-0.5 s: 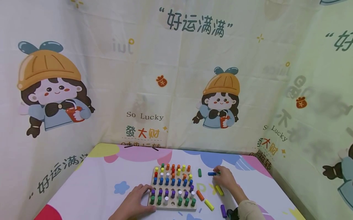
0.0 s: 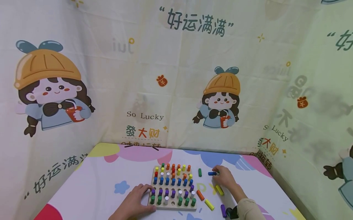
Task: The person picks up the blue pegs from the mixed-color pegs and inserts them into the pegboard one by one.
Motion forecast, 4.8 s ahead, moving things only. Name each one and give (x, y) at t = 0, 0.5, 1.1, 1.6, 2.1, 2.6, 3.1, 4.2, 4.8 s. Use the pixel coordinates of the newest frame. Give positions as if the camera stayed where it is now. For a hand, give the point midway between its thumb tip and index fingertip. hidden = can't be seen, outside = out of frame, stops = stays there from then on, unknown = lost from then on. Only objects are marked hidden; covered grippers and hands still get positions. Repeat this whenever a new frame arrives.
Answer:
blue cylindrical peg: (212, 174) (213, 175) (213, 175) (212, 174) (210, 175) (207, 174) (201, 174) (194, 175) (191, 176)
right hand: (214, 176) (213, 177) (213, 178) (212, 177) (210, 178) (206, 178) (200, 177) (193, 178) (190, 179)

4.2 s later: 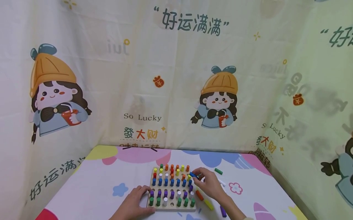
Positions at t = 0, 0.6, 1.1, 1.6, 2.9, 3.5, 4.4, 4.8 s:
blue cylindrical peg: (193, 175) (190, 177) (186, 177) (183, 179) (168, 183) (163, 183) (154, 187) (155, 187)
right hand: (192, 179) (189, 179) (186, 180) (181, 182) (167, 185) (161, 185) (154, 188) (153, 187)

